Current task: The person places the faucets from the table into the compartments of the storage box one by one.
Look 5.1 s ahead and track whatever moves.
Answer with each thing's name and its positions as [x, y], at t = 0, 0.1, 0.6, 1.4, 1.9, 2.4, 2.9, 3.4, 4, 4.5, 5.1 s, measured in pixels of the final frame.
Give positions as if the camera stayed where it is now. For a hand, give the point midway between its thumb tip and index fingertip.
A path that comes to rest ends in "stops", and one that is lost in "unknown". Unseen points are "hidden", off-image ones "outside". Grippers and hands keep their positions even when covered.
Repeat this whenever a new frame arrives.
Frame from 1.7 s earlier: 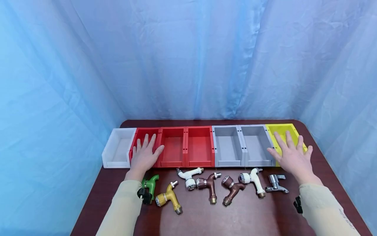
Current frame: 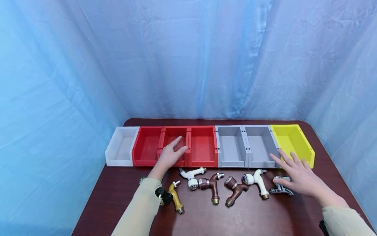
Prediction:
right hand: [271, 167] [271, 169] [270, 176] [271, 184] [272, 186] [271, 184] [270, 183] [273, 184] [273, 186] [276, 186] [277, 186]

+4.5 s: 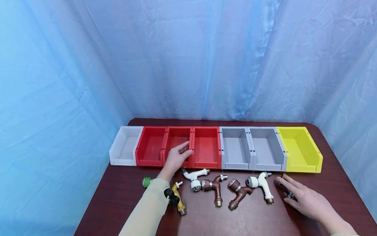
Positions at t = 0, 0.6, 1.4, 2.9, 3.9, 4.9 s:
chrome faucet: [289, 194] [290, 194] [289, 193] [293, 167] [300, 159] [296, 147]
right hand: [281, 189] [282, 190] [281, 191] [293, 176] [299, 166] [297, 157]

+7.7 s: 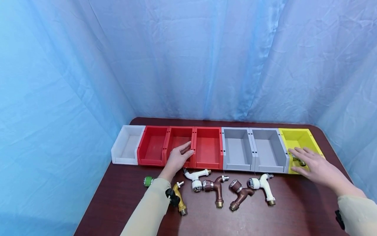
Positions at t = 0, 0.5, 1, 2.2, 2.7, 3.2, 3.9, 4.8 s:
right hand: [290, 160] [287, 164] [282, 169] [266, 189] [263, 195] [263, 196] [262, 197] [260, 197]

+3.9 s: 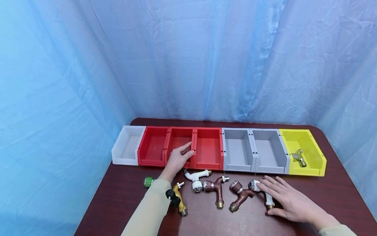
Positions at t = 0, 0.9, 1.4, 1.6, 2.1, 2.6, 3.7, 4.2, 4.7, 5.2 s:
white faucet: [264, 187] [264, 187] [264, 187] [264, 187] [268, 181] [273, 170] [273, 154] [273, 151] stops
right hand: [263, 198] [260, 198] [260, 197] [260, 198] [261, 191] [267, 180] [267, 165] [268, 162] stops

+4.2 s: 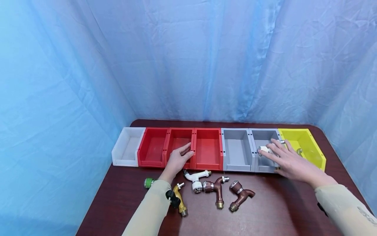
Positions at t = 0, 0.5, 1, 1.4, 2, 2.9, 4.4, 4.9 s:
right hand: [268, 161] [269, 160] [268, 159] [267, 159] [265, 158] [266, 160] [256, 165] [250, 173]

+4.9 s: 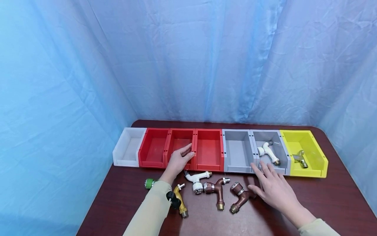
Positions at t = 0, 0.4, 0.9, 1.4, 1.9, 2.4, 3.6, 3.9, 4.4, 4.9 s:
right hand: [251, 174] [248, 179] [239, 187] [231, 196] [229, 198] [228, 198] [232, 198] [233, 198] stops

